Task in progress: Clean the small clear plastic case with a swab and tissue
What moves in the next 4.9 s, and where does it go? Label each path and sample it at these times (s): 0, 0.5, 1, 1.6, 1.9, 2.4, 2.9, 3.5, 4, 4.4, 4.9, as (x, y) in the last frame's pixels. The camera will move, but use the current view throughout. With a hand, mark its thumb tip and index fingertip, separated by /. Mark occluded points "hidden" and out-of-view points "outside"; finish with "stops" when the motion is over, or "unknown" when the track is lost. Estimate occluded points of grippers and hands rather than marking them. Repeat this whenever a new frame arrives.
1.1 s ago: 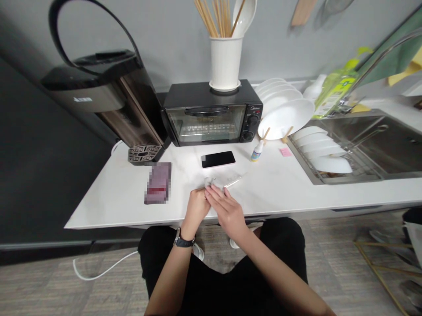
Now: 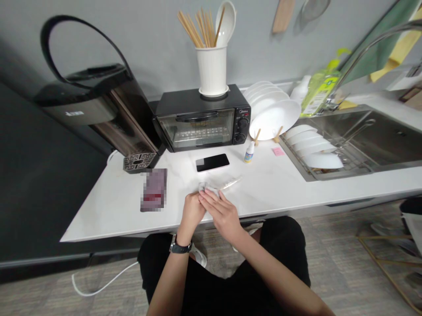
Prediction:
grey-white tissue: (207, 188) (210, 188) (218, 183) (236, 173) (207, 188) (206, 186) (207, 188) (211, 187) (212, 187) (232, 174) (228, 178)
right hand: (218, 206)/(203, 197) (219, 204)/(209, 193) (229, 197)/(216, 186) (241, 189)/(230, 177) (219, 204)/(207, 195) (220, 203)/(206, 194) (222, 202)/(208, 194) (226, 200)/(212, 192) (226, 200)/(212, 191) (240, 188)/(230, 176) (237, 190)/(226, 181)

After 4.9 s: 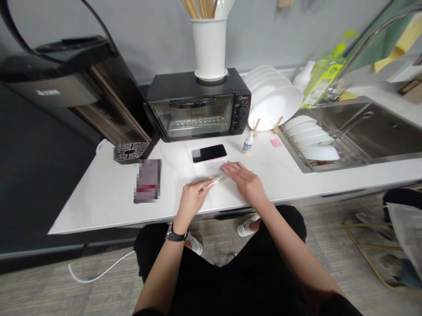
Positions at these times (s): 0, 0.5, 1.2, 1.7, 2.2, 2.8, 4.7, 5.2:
grey-white tissue: (226, 169) (209, 179) (215, 159) (215, 171) (203, 175) (207, 177) (221, 177) (221, 177)
left hand: (211, 187)/(215, 186) (209, 188)/(214, 191) (214, 178)/(218, 171) (214, 181)/(216, 187) unknown
right hand: (234, 181)/(223, 172) (225, 190)/(213, 182) (234, 175)/(223, 162) (234, 182)/(222, 171) (218, 194)/(205, 187) (224, 191)/(212, 183) (239, 183)/(230, 174) (242, 182)/(232, 173)

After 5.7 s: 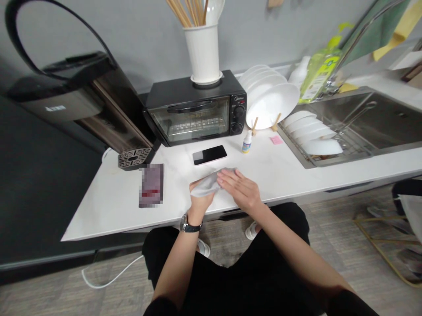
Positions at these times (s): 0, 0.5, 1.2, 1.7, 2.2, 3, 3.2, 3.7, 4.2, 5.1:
grey-white tissue: (208, 183) (215, 180) (208, 184) (207, 185) (208, 185) (206, 186) (212, 184) (246, 174) (231, 166) (206, 183)
right hand: (232, 188)/(222, 180) (235, 186)/(225, 177) (229, 191)/(218, 183) (228, 192)/(216, 184) (229, 190)/(218, 183) (223, 194)/(212, 187) (232, 185)/(224, 177) (257, 172)/(253, 166) (237, 184)/(230, 174) (218, 202)/(205, 195)

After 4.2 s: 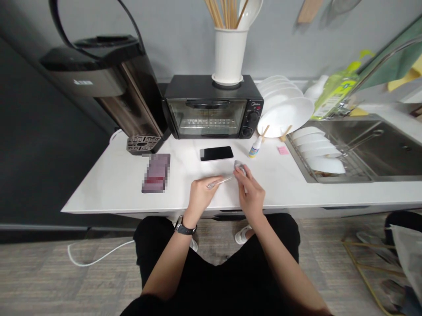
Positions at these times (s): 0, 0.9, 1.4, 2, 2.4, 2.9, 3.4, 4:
grey-white tissue: (239, 167) (212, 179) (221, 175) (236, 171) (238, 171) (218, 179) (215, 176) (221, 173)
left hand: (221, 185)/(224, 181) (216, 189)/(218, 195) (217, 187)/(221, 189) (220, 187)/(225, 184) (221, 187)/(226, 182) (219, 187)/(225, 188) (216, 187)/(221, 191) (219, 185)/(225, 183)
right hand: (242, 185)/(236, 174) (221, 199)/(210, 190) (226, 194)/(217, 183) (237, 191)/(229, 178) (247, 186)/(238, 174) (230, 196)/(219, 184) (222, 198)/(211, 185) (228, 194)/(219, 181)

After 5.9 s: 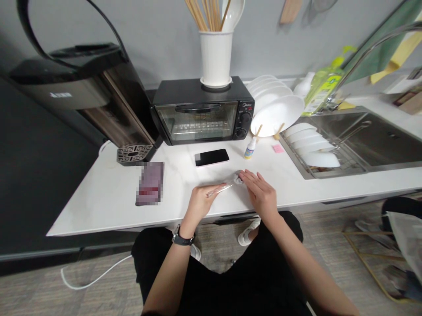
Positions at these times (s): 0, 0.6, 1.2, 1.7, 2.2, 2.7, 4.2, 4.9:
grey-white tissue: (238, 178) (209, 187) (210, 187) (210, 190) (234, 184) (236, 183) (228, 169) (233, 175)
left hand: (222, 192)/(228, 186) (218, 192)/(224, 190) (216, 192)/(221, 196) (216, 195)/(219, 197) (220, 193)/(227, 191) (220, 193)/(226, 192) (229, 183)/(233, 180) (223, 183)/(227, 186)
right hand: (251, 187)/(241, 177) (231, 200)/(220, 191) (226, 202)/(214, 192) (220, 204)/(209, 194) (244, 193)/(236, 181) (248, 190)/(239, 179) (246, 186)/(241, 175) (233, 194)/(226, 182)

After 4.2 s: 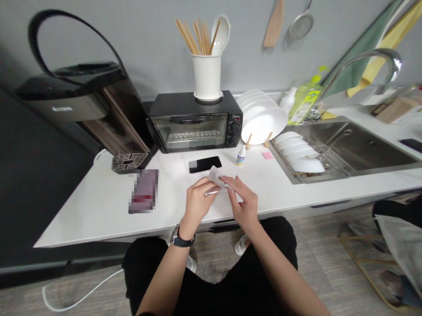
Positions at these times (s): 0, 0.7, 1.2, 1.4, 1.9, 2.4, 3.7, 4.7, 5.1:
clear plastic phone case: (220, 189) (221, 188) (221, 188) (219, 187) (220, 187) (221, 186) (221, 188) (214, 194) (211, 195)
grey-white tissue: (216, 176) (222, 182) (223, 181) (227, 182) (222, 184) (218, 183) (225, 184) (226, 186) (231, 185)
left hand: (218, 190)/(223, 186) (213, 190)/(217, 193) (213, 190)/(216, 194) (215, 189)/(219, 190) (214, 188)/(218, 192) (213, 188)/(216, 192) (222, 187)/(224, 188) (218, 207)/(221, 192) (211, 209)/(200, 181)
right hand: (233, 192)/(228, 182) (223, 200)/(215, 189) (223, 201)/(214, 191) (231, 196)/(225, 184) (226, 198)/(218, 188) (226, 197)/(219, 186) (234, 191)/(229, 181) (234, 198)/(227, 191) (222, 203)/(222, 187)

